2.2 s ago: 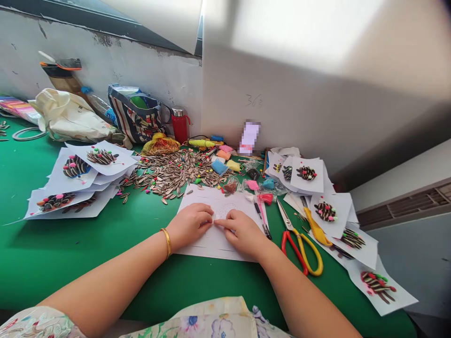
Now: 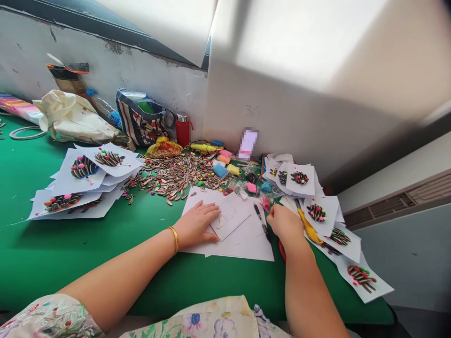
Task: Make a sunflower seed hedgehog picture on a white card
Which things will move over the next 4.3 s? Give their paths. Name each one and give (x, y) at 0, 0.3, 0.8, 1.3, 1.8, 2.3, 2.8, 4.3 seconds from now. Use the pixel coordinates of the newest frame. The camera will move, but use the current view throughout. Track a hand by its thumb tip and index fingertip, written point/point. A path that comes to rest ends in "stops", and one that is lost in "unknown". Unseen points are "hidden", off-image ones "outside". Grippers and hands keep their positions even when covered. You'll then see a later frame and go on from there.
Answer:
white card with hedgehog outline: (226, 215) (223, 216) (223, 216) (223, 216) (223, 216) (223, 217) (220, 217) (217, 213)
pink plastic sculpting tool: (266, 207) (254, 217) (237, 218) (237, 225) (238, 228) (234, 231) (237, 227) (232, 230)
left hand: (219, 241)/(222, 214) (216, 239)/(222, 216) (217, 240)/(223, 221) (221, 240)/(225, 218) (218, 241)/(225, 223) (216, 242)/(223, 219) (216, 241)/(222, 218) (214, 230)/(218, 211)
right hand: (273, 216)/(272, 217) (262, 224)/(260, 226) (239, 224)/(234, 219) (239, 221)/(234, 225) (232, 226)/(230, 229) (228, 230)/(225, 231) (233, 226)/(230, 226) (233, 231)/(228, 231)

